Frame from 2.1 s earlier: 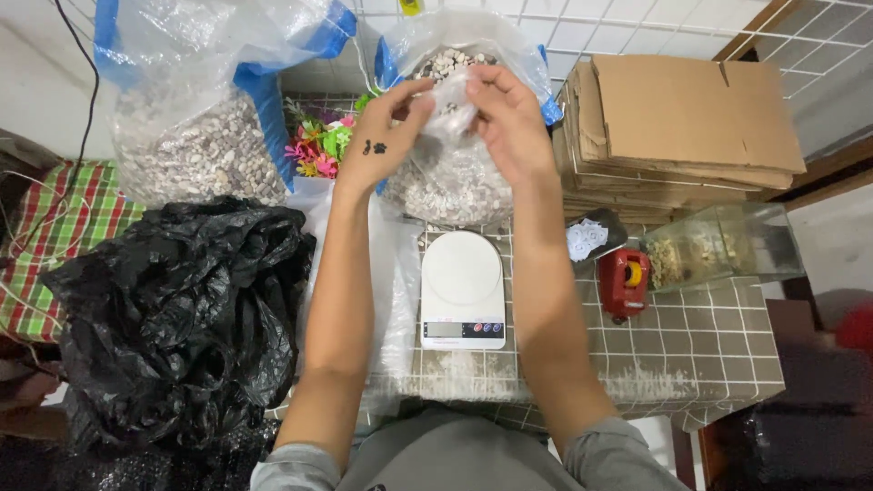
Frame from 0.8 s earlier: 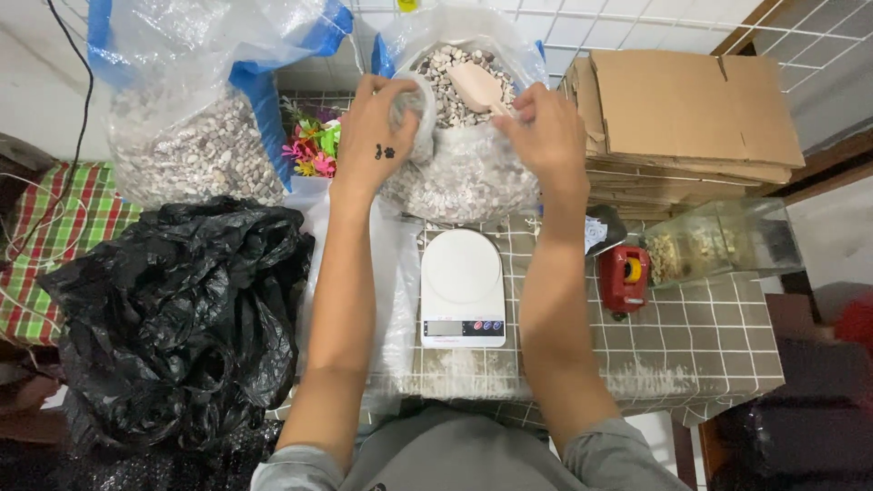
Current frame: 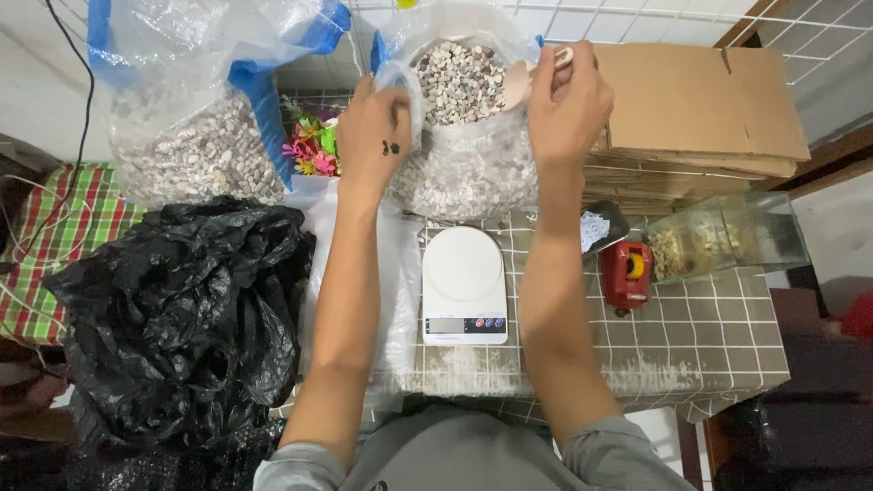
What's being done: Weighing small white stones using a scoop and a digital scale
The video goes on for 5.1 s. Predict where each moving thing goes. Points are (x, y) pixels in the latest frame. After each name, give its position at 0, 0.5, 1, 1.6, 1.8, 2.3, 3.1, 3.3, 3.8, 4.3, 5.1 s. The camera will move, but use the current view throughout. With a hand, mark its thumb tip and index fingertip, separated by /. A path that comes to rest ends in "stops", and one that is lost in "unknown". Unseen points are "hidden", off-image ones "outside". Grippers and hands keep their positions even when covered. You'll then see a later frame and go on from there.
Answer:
small clear plastic bag: (405, 106) (421, 107) (431, 106) (427, 109) (425, 107) (414, 111) (410, 114) (413, 112) (427, 107) (422, 109) (410, 107)
pale pink plastic scoop: (527, 79) (507, 82) (509, 86) (505, 69) (460, 83) (499, 66) (507, 94) (488, 95) (495, 86) (497, 67) (478, 71)
left hand: (398, 110)/(408, 105) (419, 97)/(418, 85) (433, 93)/(428, 61) (405, 98)/(424, 74) (407, 96)/(415, 60) (390, 100)/(407, 90) (389, 100)/(398, 86) (396, 98)/(406, 87) (403, 90)/(418, 68) (402, 83)/(411, 60) (376, 73)/(392, 68)
right hand: (549, 50)/(550, 71) (523, 61)/(514, 80) (545, 74)/(519, 79) (555, 60)/(526, 62) (483, 75)/(466, 71) (523, 58)/(507, 55) (536, 52)/(531, 81) (513, 66)/(509, 76) (542, 77)/(518, 81) (550, 58)/(523, 59) (489, 71)/(483, 62)

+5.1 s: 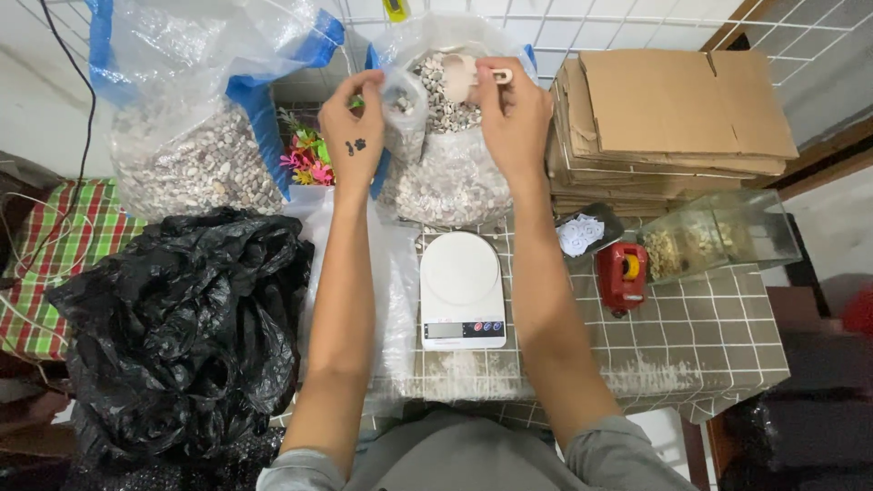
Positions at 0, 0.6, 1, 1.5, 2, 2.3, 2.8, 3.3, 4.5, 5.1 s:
pale pink plastic scoop: (469, 78) (477, 89) (465, 90) (467, 80) (500, 93) (491, 90) (484, 92) (482, 70) (503, 87) (486, 85)
left hand: (370, 83)/(386, 78) (380, 97)/(383, 81) (371, 90)/(384, 86) (385, 100)/(380, 80) (383, 106)/(396, 102) (392, 99)/(407, 78) (401, 94)/(410, 77) (393, 87)/(407, 67) (399, 88)/(403, 63) (406, 95)/(407, 69)
right hand: (480, 78)/(474, 70) (489, 74)/(484, 82) (480, 72)/(477, 82) (483, 72)/(479, 74) (529, 73)/(525, 77) (524, 82)/(505, 84) (519, 82)/(500, 84) (524, 65)/(503, 64) (497, 76)/(496, 88) (513, 80)/(495, 81)

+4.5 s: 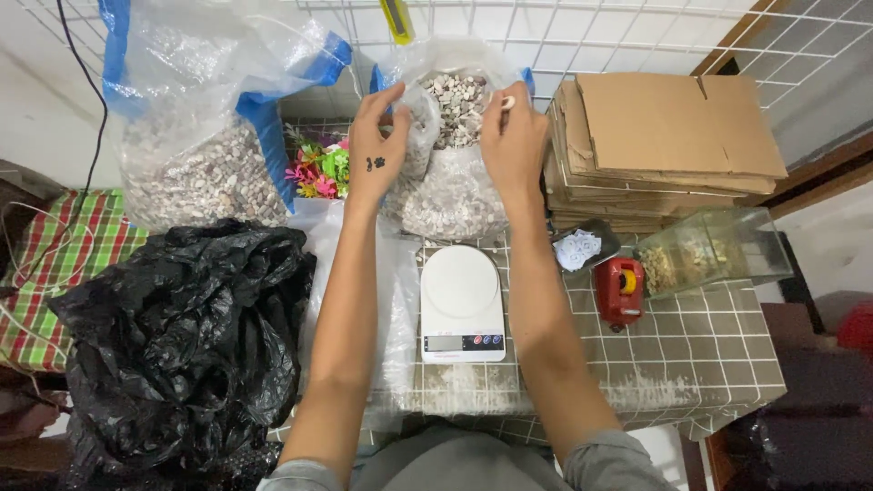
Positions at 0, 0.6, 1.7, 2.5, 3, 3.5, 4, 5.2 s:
pale pink plastic scoop: (502, 105) (485, 104) (498, 87) (497, 98) (475, 116) (484, 105) (478, 94) (499, 119)
right hand: (496, 95)/(495, 106) (511, 99)/(494, 99) (544, 79)/(519, 81) (514, 82)/(509, 89) (503, 95)/(494, 105) (519, 100)/(505, 101) (514, 86)/(498, 87) (524, 97)/(517, 106)

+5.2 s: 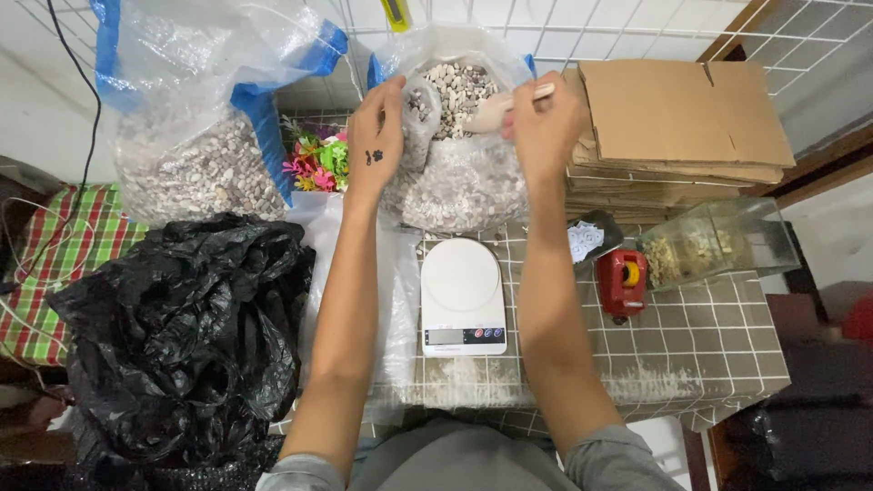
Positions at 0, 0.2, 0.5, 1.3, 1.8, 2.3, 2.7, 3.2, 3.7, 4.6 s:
small clear plastic bag: (419, 123) (421, 124) (423, 122) (421, 117) (424, 114) (416, 127) (422, 126) (461, 136) (495, 201) (445, 226)
pale pink plastic scoop: (499, 108) (479, 103) (475, 98) (491, 79) (451, 90) (473, 100) (497, 153) stops
left hand: (395, 92)/(408, 77) (398, 90)/(411, 79) (402, 88)/(414, 79) (407, 124)/(416, 81) (419, 137)/(416, 89) (407, 105)/(409, 97) (401, 91)/(390, 79) (423, 97)/(430, 83) (453, 125)/(461, 135) (383, 185)/(387, 196)
right hand: (525, 85)/(518, 94) (500, 81)/(491, 94) (497, 90)/(484, 88) (536, 73)/(514, 73) (469, 89)/(456, 85) (505, 109)/(499, 98) (449, 119)/(457, 99) (476, 117)/(476, 123) (506, 186)/(501, 165) (460, 209)/(459, 197)

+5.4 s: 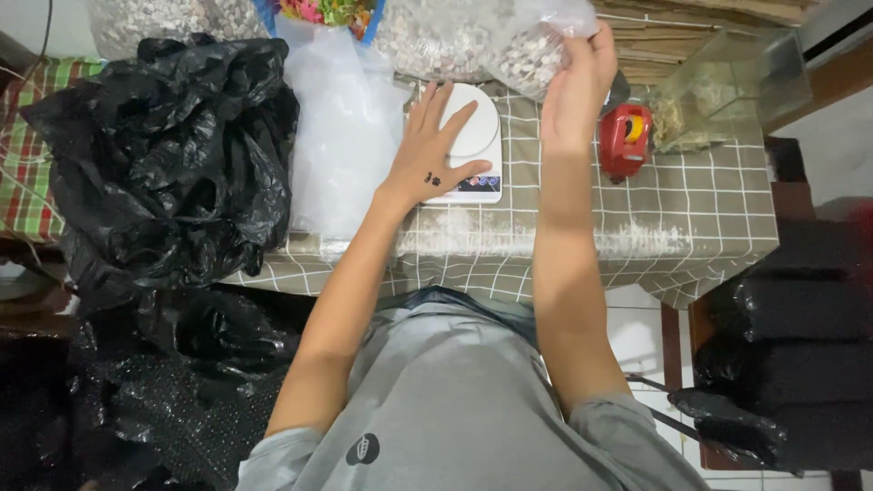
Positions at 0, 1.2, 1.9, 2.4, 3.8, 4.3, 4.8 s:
small clear plastic bag: (536, 52) (518, 74) (484, 84) (496, 79) (471, 84) stops
pale pink plastic scoop: outside outside outside outside outside (559, 12) (553, 104)
left hand: (489, 163)/(478, 102) (466, 138)/(454, 96) (432, 72)/(446, 56) (427, 76)/(443, 65) (409, 64)/(424, 43) (428, 52)/(445, 45) (480, 30)/(474, 16)
right hand: (564, 37)/(567, 20) (544, 57)/(549, 37) (504, 62)/(513, 54) (525, 63)/(531, 49) outside (636, 12)/(642, 8) (595, 63)/(585, 49)

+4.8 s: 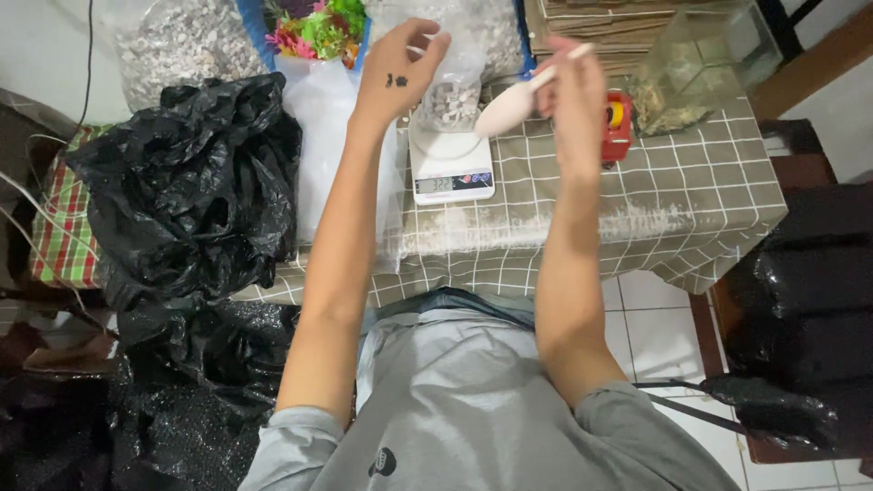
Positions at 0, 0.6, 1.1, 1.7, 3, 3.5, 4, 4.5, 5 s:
small clear plastic bag: (449, 93) (443, 95) (455, 105) (457, 110) (441, 110) (444, 108) (445, 110) (446, 112) (447, 105)
pale pink plastic scoop: (521, 98) (508, 82) (458, 94) (474, 94) hidden (462, 81) (432, 89) (401, 91) (415, 83)
left hand: (444, 41)/(440, 33) (432, 53)/(428, 74) (452, 74)/(458, 90) (434, 120)/(431, 85) (416, 92)/(419, 103) (401, 86)/(409, 74) (418, 109)/(428, 89) (456, 131)/(434, 77) (452, 128)/(435, 68)
right hand: (556, 57)/(545, 46) (570, 63)/(561, 67) (508, 66)/(504, 74) (520, 72)/(512, 77) unknown

